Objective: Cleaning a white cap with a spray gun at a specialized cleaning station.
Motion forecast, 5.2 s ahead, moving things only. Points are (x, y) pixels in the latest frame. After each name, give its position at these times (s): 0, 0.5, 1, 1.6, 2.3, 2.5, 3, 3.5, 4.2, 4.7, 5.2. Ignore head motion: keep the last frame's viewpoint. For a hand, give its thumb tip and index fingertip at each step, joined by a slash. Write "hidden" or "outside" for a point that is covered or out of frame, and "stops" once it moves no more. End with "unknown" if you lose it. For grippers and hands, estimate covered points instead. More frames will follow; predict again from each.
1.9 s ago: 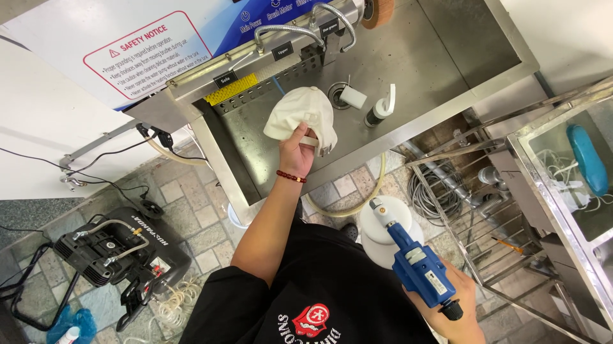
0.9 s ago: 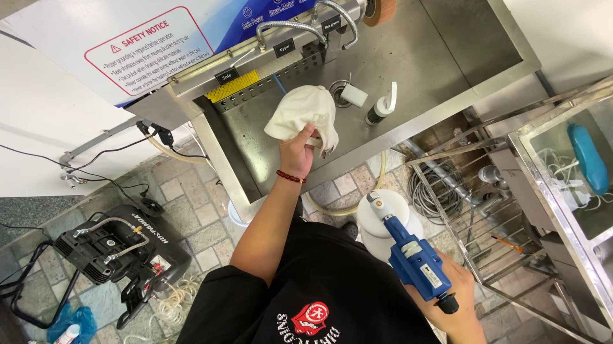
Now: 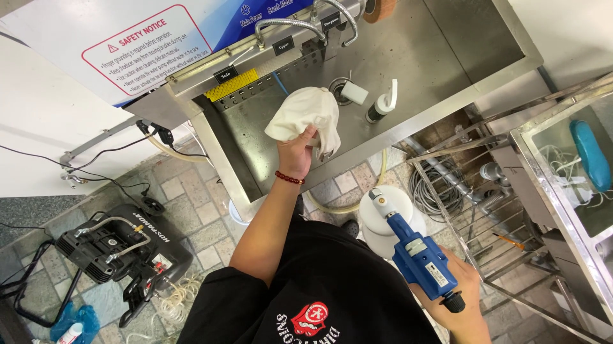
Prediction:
white baseball cap: (304, 115) (305, 115) (307, 117) (303, 110) (302, 109) (302, 110) (304, 113) (294, 131) (275, 150) (286, 138) (289, 122)
blue spray gun with white tank: (408, 244) (409, 242) (407, 240) (405, 245) (406, 250) (408, 248) (411, 244) (448, 206) (373, 259) (383, 259) (374, 256)
left hand: (311, 128)/(303, 111) (312, 129)/(303, 111) (308, 126)/(302, 111) (295, 116)/(296, 107) (294, 118)/(294, 106) (296, 119)/(296, 108) (301, 123)/(299, 110) (278, 136)/(281, 133) (255, 159)/(266, 151) (272, 147)/(278, 142) (270, 131)/(279, 117)
right hand: (409, 279)/(418, 252) (410, 281)/(418, 248) (410, 281)/(418, 248) (412, 286)/(421, 252) (414, 288)/(423, 252) (413, 286)/(422, 252) (409, 276)/(420, 247) (437, 248)/(429, 219) (395, 296)/(388, 276) (401, 301)/(399, 277) (390, 294)/(386, 263)

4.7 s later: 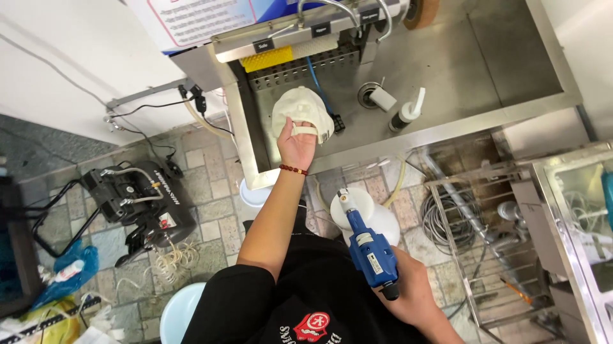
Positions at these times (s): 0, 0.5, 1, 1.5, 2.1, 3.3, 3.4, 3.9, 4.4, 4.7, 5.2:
white baseball cap: (302, 112) (308, 96) (306, 88) (306, 87) (307, 88) (306, 89) (306, 89) (306, 89) (307, 91) (308, 97) (310, 91)
blue spray gun with white tank: (366, 238) (357, 232) (352, 226) (354, 224) (356, 224) (357, 220) (358, 218) (359, 217) (362, 216) (363, 219) (363, 221)
left hand: (287, 117)/(293, 114) (288, 100)/(299, 89) (289, 95)/(300, 87) (293, 96)/(298, 82) (294, 98)/(298, 83) (290, 99)/(295, 83) (290, 99)/(295, 84) (290, 97)/(295, 82) (293, 100)/(294, 84) (307, 104)/(298, 86) (314, 105)/(306, 84)
right hand: (373, 280)/(377, 258) (364, 270)/(367, 241) (356, 264)/(363, 231) (361, 261)/(364, 228) (362, 261)/(367, 225) (363, 256)/(366, 225) (363, 255)/(366, 226) (366, 253)/(367, 222) (367, 253)/(370, 223) (368, 255)/(372, 226) (367, 262)/(376, 229)

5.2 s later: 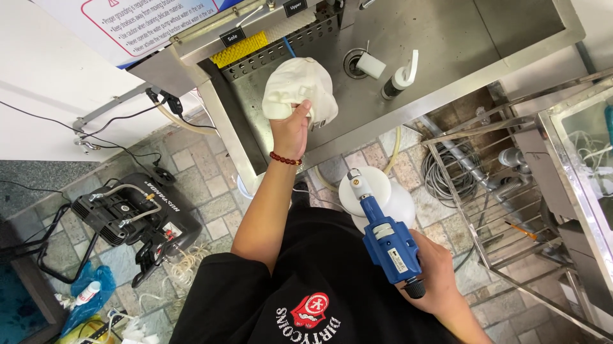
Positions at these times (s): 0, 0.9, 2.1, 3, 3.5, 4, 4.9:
left hand: (307, 104)/(294, 82) (306, 104)/(296, 84) (307, 105)/(297, 84) (308, 106)/(301, 93) (307, 106)/(298, 90) (307, 106)/(298, 89) (304, 107)/(293, 85)

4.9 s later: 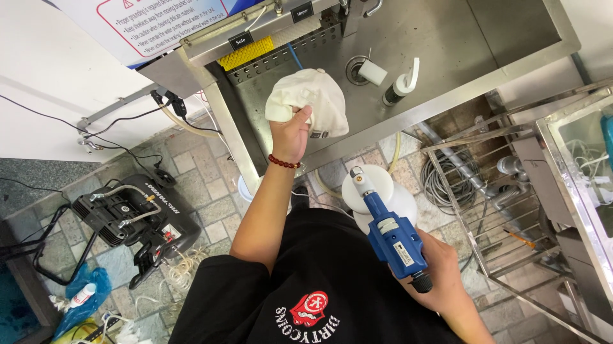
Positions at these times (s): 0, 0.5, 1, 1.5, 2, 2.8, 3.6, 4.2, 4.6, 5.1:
blue spray gun with white tank: (387, 223) (403, 219) (395, 226) (393, 225) (393, 227) (391, 221) stops

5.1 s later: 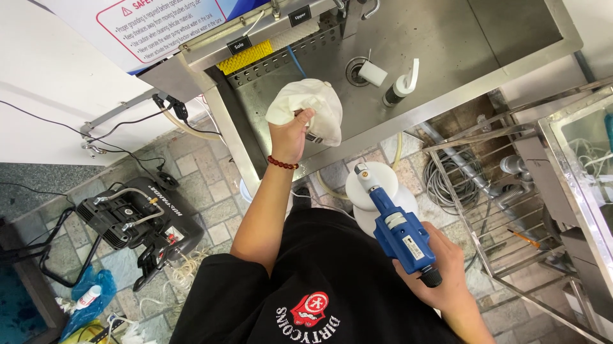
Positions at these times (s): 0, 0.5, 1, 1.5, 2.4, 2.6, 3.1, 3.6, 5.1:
white baseball cap: (305, 108) (304, 108) (307, 111) (305, 112) (305, 113) (305, 111) (305, 111) (304, 107) (312, 76)
blue spray gun with white tank: (393, 218) (395, 215) (391, 218) (394, 217) (396, 217) (396, 217) (397, 216) (411, 219) (396, 234)
left hand: (311, 111)/(303, 92) (314, 112)/(308, 96) (317, 113)/(311, 99) (315, 112)/(308, 93) (309, 111)/(302, 94) (306, 109)/(302, 92) (308, 110)/(305, 93) (289, 105)/(289, 91) (320, 91)/(311, 76)
right hand: (399, 261)/(404, 233) (400, 260)/(404, 234) (398, 259)/(404, 232) (400, 259)/(407, 232) (401, 260)/(406, 235) (401, 260)/(406, 233) (400, 259)/(405, 234) (407, 260)/(413, 239) (376, 268)/(390, 241)

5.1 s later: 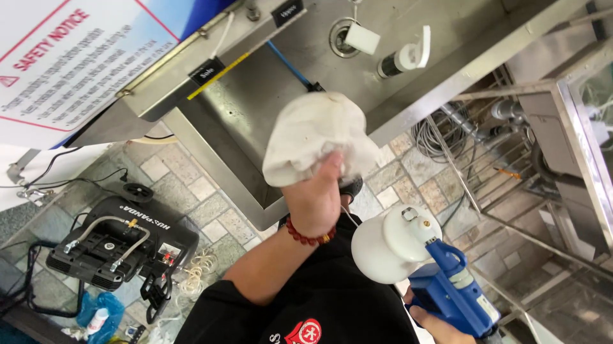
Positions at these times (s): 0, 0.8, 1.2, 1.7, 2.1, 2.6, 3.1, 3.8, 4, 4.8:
white baseball cap: (318, 137) (338, 88) (360, 90) stops
blue spray gun with white tank: (426, 270) (426, 278) (429, 269) (436, 269) (439, 267) (446, 267) (447, 267) (445, 266) stops
left hand: (334, 159)/(316, 135) (340, 106)/(327, 82) (358, 106)/(349, 81) (363, 111)/(353, 83) stops
right hand: (412, 312)/(421, 277) (411, 329)/(423, 296) (413, 318)/(418, 307) (415, 317)/(424, 304) (415, 315)/(424, 297) (418, 315)/(424, 302) (422, 315)/(428, 300) (422, 314)/(430, 295) (421, 313)/(430, 294) (420, 311)/(430, 290)

